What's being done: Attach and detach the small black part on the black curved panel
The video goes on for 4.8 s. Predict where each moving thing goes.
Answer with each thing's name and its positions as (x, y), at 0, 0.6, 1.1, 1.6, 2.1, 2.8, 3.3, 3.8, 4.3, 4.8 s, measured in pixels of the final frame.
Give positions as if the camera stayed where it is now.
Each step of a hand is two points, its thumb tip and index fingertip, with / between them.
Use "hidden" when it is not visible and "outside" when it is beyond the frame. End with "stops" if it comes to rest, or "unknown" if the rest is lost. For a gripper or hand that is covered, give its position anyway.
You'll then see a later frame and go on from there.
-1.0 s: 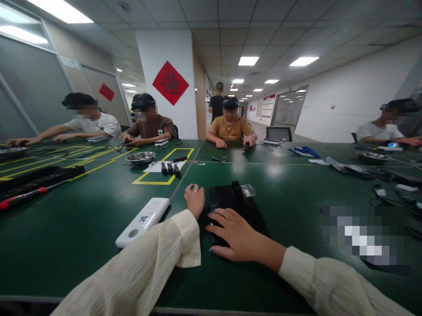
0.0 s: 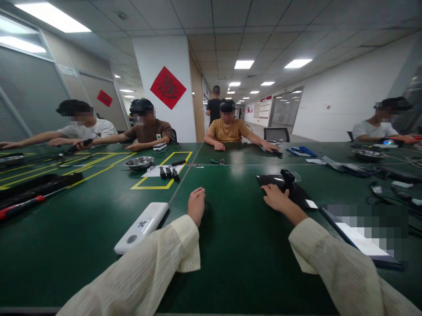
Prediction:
black curved panel: (288, 191) (301, 188) (306, 187) (314, 188) (324, 189) stops
small black part: (288, 179) (303, 176) (307, 176) (315, 176) (328, 177) (328, 175) (327, 174) (320, 170) (226, 178) (195, 216)
left hand: (203, 194)/(207, 190) (205, 195)/(208, 190) (206, 196)/(210, 192) (206, 197)/(211, 192) (207, 198)/(212, 192) (207, 200)/(204, 188) (208, 200)/(210, 194) (206, 205)/(208, 197) (212, 200)/(213, 192) (233, 241)/(243, 245)
right hand: (266, 196)/(261, 188) (286, 193)/(279, 184) (290, 191)/(285, 185) (294, 190)/(289, 187) (304, 191)/(303, 189) (315, 177)/(339, 174) (326, 178)/(336, 175) (320, 175)/(328, 168) (232, 187)/(227, 180) (209, 217)/(203, 216)

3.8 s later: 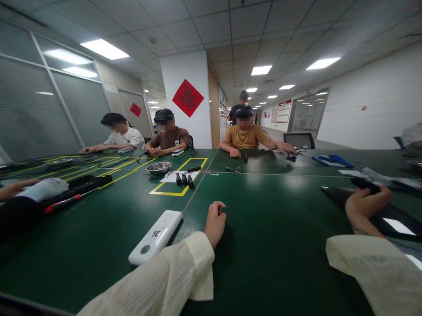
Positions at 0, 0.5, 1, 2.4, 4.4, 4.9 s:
black curved panel: (373, 212) (373, 212) (373, 212) hidden (268, 223) (268, 223)
small black part: (365, 186) (245, 189) (210, 229) (213, 228) stops
left hand: (221, 217)/(224, 208) (229, 213)/(230, 205) (253, 267)/(265, 274) (263, 260)/(265, 254) (258, 260)/(263, 258) (259, 264)/(264, 261)
right hand: (365, 192)/(377, 184) (251, 199)/(245, 190) (225, 231)/(218, 229) unknown

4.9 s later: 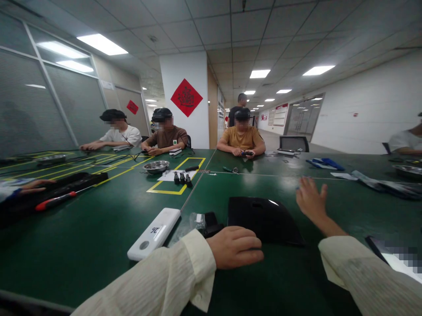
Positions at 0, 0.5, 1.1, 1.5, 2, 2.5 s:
small black part: (211, 224) (211, 224) (212, 225) (218, 214) (257, 192) (257, 200)
left hand: (256, 259)/(260, 257) (266, 291)/(268, 287) outside outside outside outside
right hand: (301, 192)/(298, 180) (235, 278)/(221, 258) (219, 249)/(208, 224) (220, 219)/(214, 211) (259, 185)/(252, 183) (259, 190)/(250, 187)

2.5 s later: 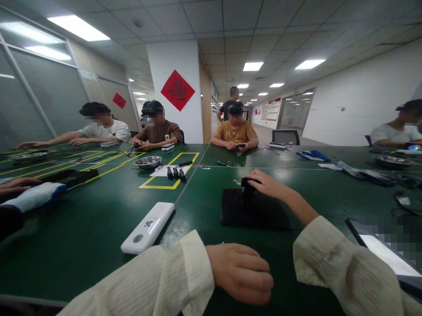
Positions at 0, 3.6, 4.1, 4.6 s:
black curved panel: (255, 210) (246, 210) (245, 210) (239, 212)
left hand: (266, 298)/(262, 294) (224, 197)/(220, 217) (224, 199)/(224, 209) (225, 201)/(223, 208)

